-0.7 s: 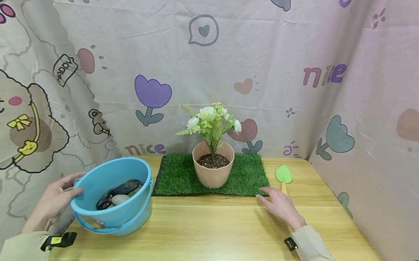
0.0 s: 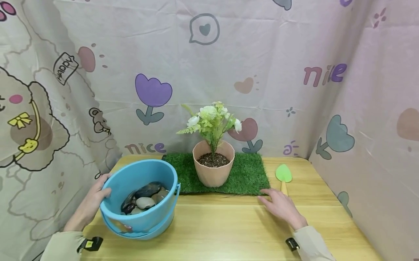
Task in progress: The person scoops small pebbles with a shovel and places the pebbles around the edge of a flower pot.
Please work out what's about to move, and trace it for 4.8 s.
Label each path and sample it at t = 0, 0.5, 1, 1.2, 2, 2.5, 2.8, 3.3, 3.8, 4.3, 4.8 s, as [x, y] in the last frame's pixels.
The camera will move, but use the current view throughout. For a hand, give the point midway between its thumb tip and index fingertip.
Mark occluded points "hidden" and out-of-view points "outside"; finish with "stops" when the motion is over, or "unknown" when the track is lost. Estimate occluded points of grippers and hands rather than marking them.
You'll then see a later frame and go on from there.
blue plastic bucket: [141, 199] [148, 199] [168, 199] [175, 201] [197, 203] [206, 204] [211, 203] stops
left hand: [106, 185] [114, 182] [133, 183] [141, 183] [162, 185] [171, 185] [175, 184] [180, 184] stops
right hand: [257, 195] [258, 196] [258, 196] [259, 196] [261, 196] [261, 196] [262, 195] [270, 193] [274, 194] [273, 194] [284, 187]

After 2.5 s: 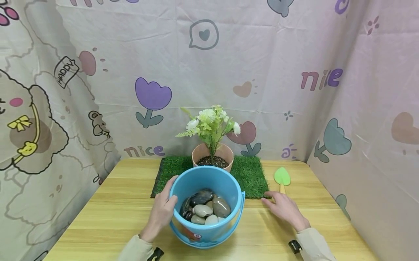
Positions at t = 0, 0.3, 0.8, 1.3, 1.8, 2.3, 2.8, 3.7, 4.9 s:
green toy shovel with yellow handle: [282, 183] [282, 183] [282, 183] [282, 183] [282, 183] [281, 182] [283, 180] [250, 165] [229, 187]
left hand: [171, 187] [175, 187] [180, 187] [181, 186] [181, 187] [182, 185] [182, 182] stops
right hand: [260, 198] [261, 198] [269, 196] [273, 196] [271, 196] [283, 190] [284, 190] [255, 176] [237, 195]

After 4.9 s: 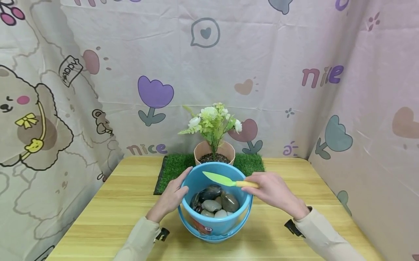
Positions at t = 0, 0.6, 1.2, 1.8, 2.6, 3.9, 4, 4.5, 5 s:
green toy shovel with yellow handle: [231, 183] [230, 194] [223, 198] [214, 196] [217, 187] [223, 180] [222, 179] [230, 169] [229, 167]
dark gray-brown pebble: [195, 201] [195, 201] [195, 201] [195, 201] [196, 187] [200, 174] [200, 174] [206, 165] [207, 161]
right hand: [239, 190] [241, 199] [233, 200] [223, 198] [225, 190] [230, 184] [230, 184] [238, 174] [238, 171]

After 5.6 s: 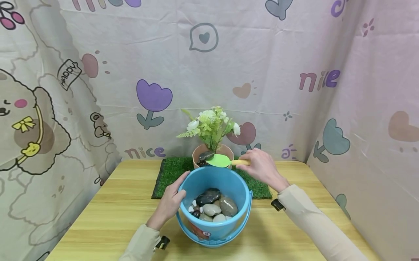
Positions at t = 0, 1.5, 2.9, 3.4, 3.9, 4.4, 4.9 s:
green toy shovel with yellow handle: [227, 162] [220, 160] [222, 163] [223, 167] [226, 171] [228, 178] [228, 184]
right hand: [234, 165] [224, 164] [229, 168] [230, 170] [233, 175] [235, 182] [235, 187]

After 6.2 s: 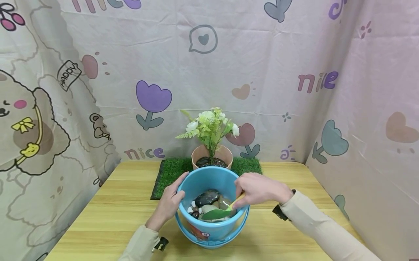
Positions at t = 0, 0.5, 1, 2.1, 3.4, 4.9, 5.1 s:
green toy shovel with yellow handle: [225, 212] [226, 206] [224, 203] [219, 193] [217, 190] [218, 186] [219, 185]
light gray oval pebble: [209, 208] [209, 208] [209, 203] [201, 192] [198, 189] [199, 181] [199, 181]
right hand: [238, 207] [236, 206] [230, 205] [225, 194] [222, 191] [226, 187] [227, 188]

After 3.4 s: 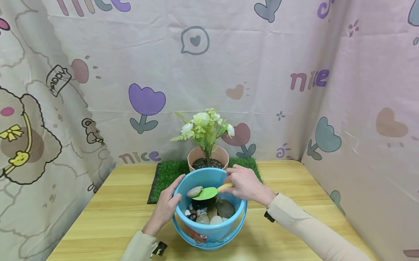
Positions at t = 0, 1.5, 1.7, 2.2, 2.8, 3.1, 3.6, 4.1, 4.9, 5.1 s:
green toy shovel with yellow handle: [213, 191] [215, 187] [215, 186] [221, 184] [226, 178] [229, 172] [235, 166] [235, 164] [233, 161] [232, 161]
light gray oval pebble: [194, 191] [195, 183] [195, 183] [198, 180] [203, 172] [208, 165] [217, 159] [219, 157] [219, 164] [219, 164]
right hand: [219, 192] [223, 188] [224, 188] [228, 187] [233, 181] [236, 175] [241, 169] [240, 167] stops

